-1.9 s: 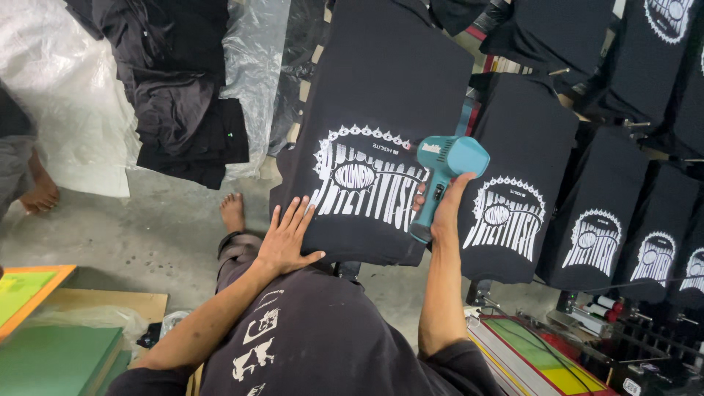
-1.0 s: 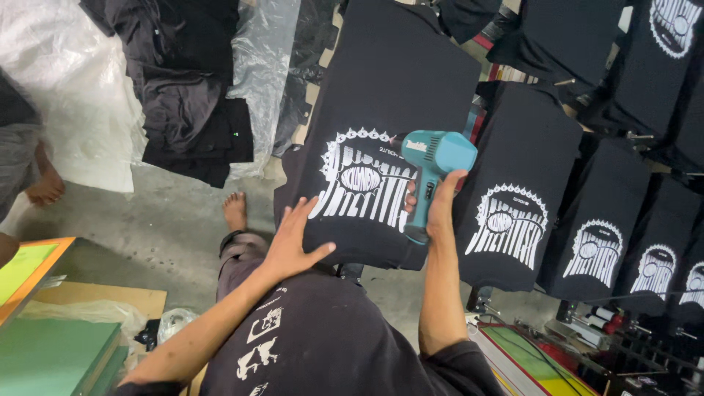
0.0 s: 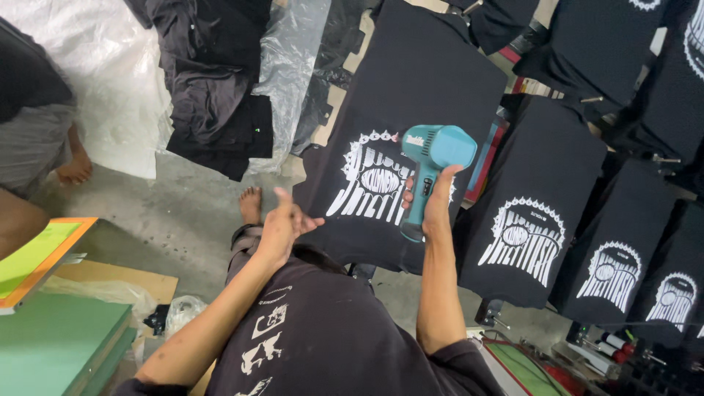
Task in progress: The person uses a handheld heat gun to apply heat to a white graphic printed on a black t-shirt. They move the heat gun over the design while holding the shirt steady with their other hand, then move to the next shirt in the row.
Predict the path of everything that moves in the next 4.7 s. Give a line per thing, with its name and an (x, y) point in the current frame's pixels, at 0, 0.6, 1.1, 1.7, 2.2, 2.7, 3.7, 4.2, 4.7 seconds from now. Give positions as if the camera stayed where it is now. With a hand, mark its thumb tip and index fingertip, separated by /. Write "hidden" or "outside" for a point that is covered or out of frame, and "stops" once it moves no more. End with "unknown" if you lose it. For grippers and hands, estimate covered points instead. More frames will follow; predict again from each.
teal heat gun: (432, 162) (417, 157) (408, 159) (401, 161) (403, 160) (430, 154) (489, 228) (473, 243) (455, 202)
left hand: (287, 197)/(306, 222) (299, 204)/(297, 207) (299, 206)/(304, 210) (302, 208)/(305, 207) (307, 211)/(310, 209) (315, 213)/(317, 210) (350, 229)/(342, 192) (347, 225)/(353, 183) (354, 219)/(367, 177)
right hand: (464, 170)/(412, 184) (448, 166)/(400, 180) (442, 163)/(392, 182) (429, 170)/(382, 188) (435, 165)/(385, 183) (466, 158)/(414, 174) (508, 239)/(462, 238) (494, 262)/(444, 249) (477, 214)/(428, 213)

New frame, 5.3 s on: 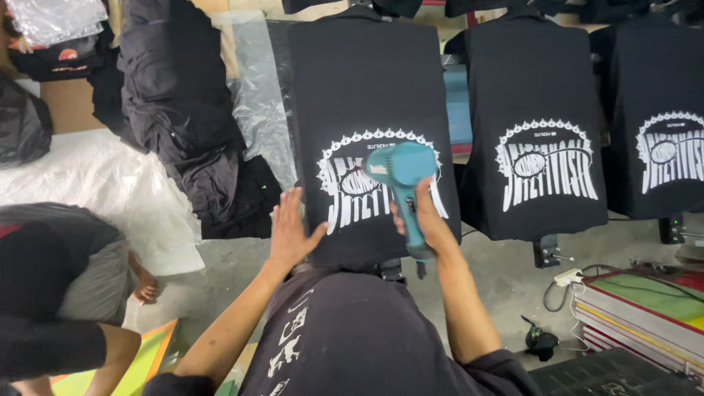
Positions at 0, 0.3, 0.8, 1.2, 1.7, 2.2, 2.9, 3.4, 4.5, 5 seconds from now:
teal heat gun: (404, 181) (413, 211) (389, 234) (373, 236) (371, 218) (545, 236) (572, 111) (540, 63) (522, 57) (519, 59)
left hand: (328, 233)/(299, 194) (300, 244)/(263, 215) (326, 271)/(315, 227) (323, 269)/(312, 226) (316, 264)/(294, 224) (301, 265)/(264, 239) (353, 279)/(306, 279) (338, 312)/(297, 324) (341, 325)/(304, 339) (333, 304)/(332, 313)
right hand: (431, 180)/(393, 213) (439, 215)/(399, 244) (417, 241)/(373, 266) (400, 241)/(363, 273) (397, 228)/(358, 241) (528, 268)/(543, 245) (572, 143)/(602, 119) (524, 101)/(556, 75) (485, 107)/(529, 81) (487, 150)/(519, 123)

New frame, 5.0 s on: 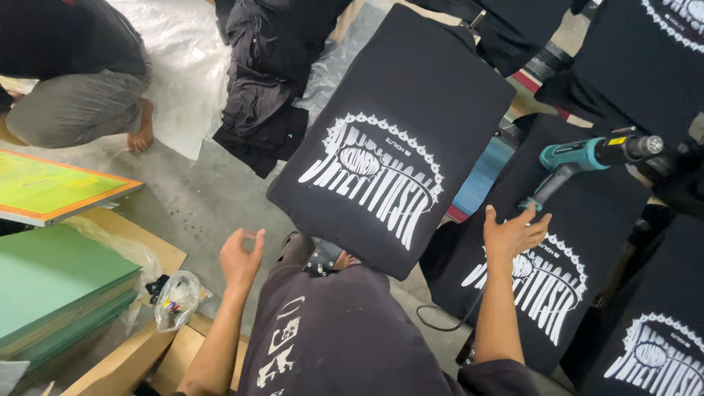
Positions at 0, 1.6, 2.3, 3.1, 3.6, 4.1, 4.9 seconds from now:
right hand: (491, 216)/(534, 212) (453, 244)/(489, 243) (448, 259)/(486, 255) (464, 227)/(492, 222) (505, 199)/(548, 194) (470, 215)/(513, 210) (537, 176)/(579, 182)

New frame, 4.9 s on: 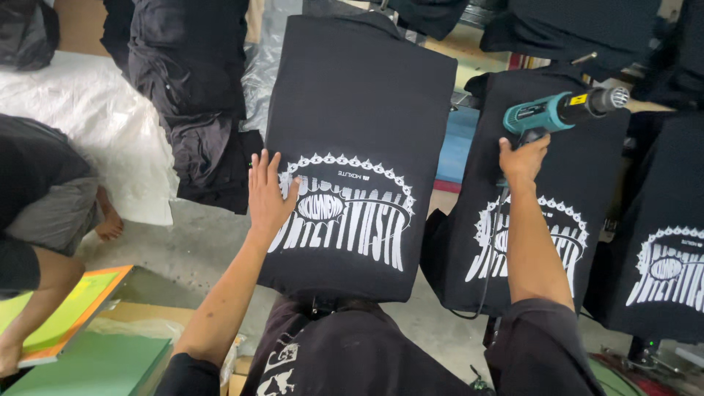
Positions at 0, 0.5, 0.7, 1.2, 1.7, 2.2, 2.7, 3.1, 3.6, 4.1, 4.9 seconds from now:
teal heat gun: (541, 119) (515, 163) (514, 214) outside outside (580, 389) (590, 349) (576, 321) (559, 315) (558, 317) (578, 258)
left hand: (299, 189)/(279, 161) (280, 200)/(254, 176) (283, 203)/(259, 176) (361, 238)/(347, 208) (458, 323)/(472, 292) (458, 291)/(461, 255) (474, 323)/(474, 284) (473, 304)/(467, 261) (472, 305)/(462, 261) (471, 304)/(461, 260) (474, 321)/(474, 276)
right hand: (506, 144)/(551, 138) (485, 207)/(511, 185) (487, 248)/(502, 234) outside/(584, 395) outside outside/(523, 362) (622, 369)/(537, 332) (594, 322)/(527, 313) (577, 312)/(514, 313) (573, 311)/(514, 319) (599, 257)/(531, 257)

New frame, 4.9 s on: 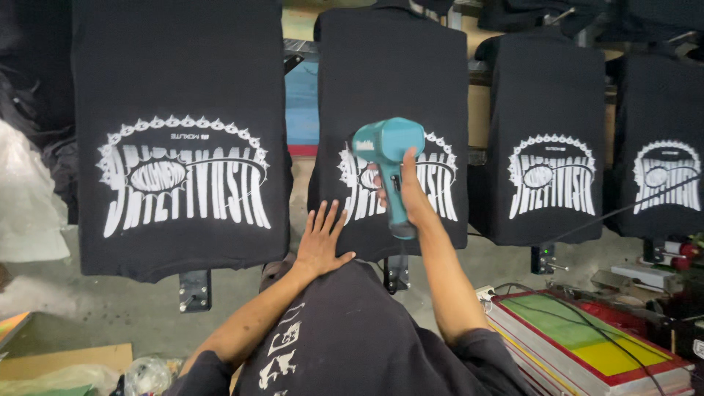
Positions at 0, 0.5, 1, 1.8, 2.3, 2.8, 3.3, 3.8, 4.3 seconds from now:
teal heat gun: (388, 155) (432, 160) (425, 191) (419, 198) (389, 218) (386, 230) (387, 194) (380, 161) (388, 188)
left hand: (355, 262)/(347, 217) (359, 270)/(359, 228) (305, 225)/(303, 217) (341, 254)/(336, 217) (337, 242)/(319, 208) (334, 246)/(317, 209) (331, 246)/(316, 210) (327, 246)/(313, 207) (328, 245)/(310, 205)
right hand: (414, 152)/(371, 175) (459, 160)/(413, 177) (446, 195)/(402, 207) (444, 197)/(399, 213) (411, 213)/(371, 233) (404, 227)/(367, 250) (408, 189)/(369, 212) (402, 159)/(361, 177) (409, 185)/(370, 207)

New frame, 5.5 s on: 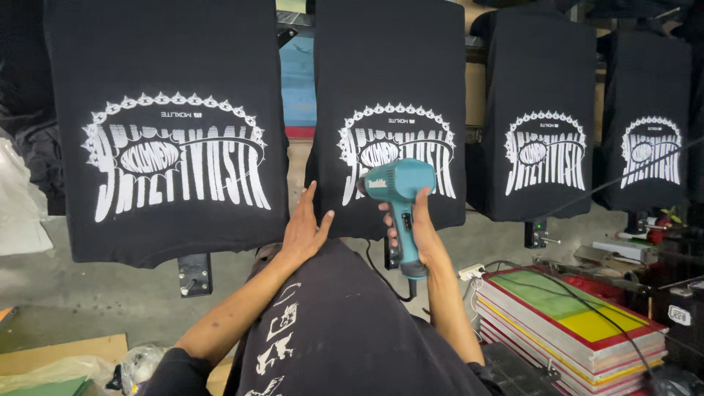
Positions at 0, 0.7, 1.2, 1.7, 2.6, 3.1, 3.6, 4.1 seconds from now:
teal heat gun: (400, 197) (402, 189) (416, 202) (431, 186) (464, 210) (476, 170) (451, 140) (446, 120)
left hand: (333, 219)/(316, 188) (335, 222)/(321, 191) (336, 219)/(324, 189) (351, 239)/(350, 203) (369, 223)/(365, 190) (358, 182)/(338, 150) (362, 190)/(342, 158) (364, 197)/(345, 165)
right hand: (431, 192)/(381, 213) (430, 186)/(383, 205) (442, 199)/(396, 217) (455, 188)/(409, 201) (496, 207)/(443, 222) (503, 172)/(447, 183) (480, 138)/(431, 155) (478, 121)/(425, 138)

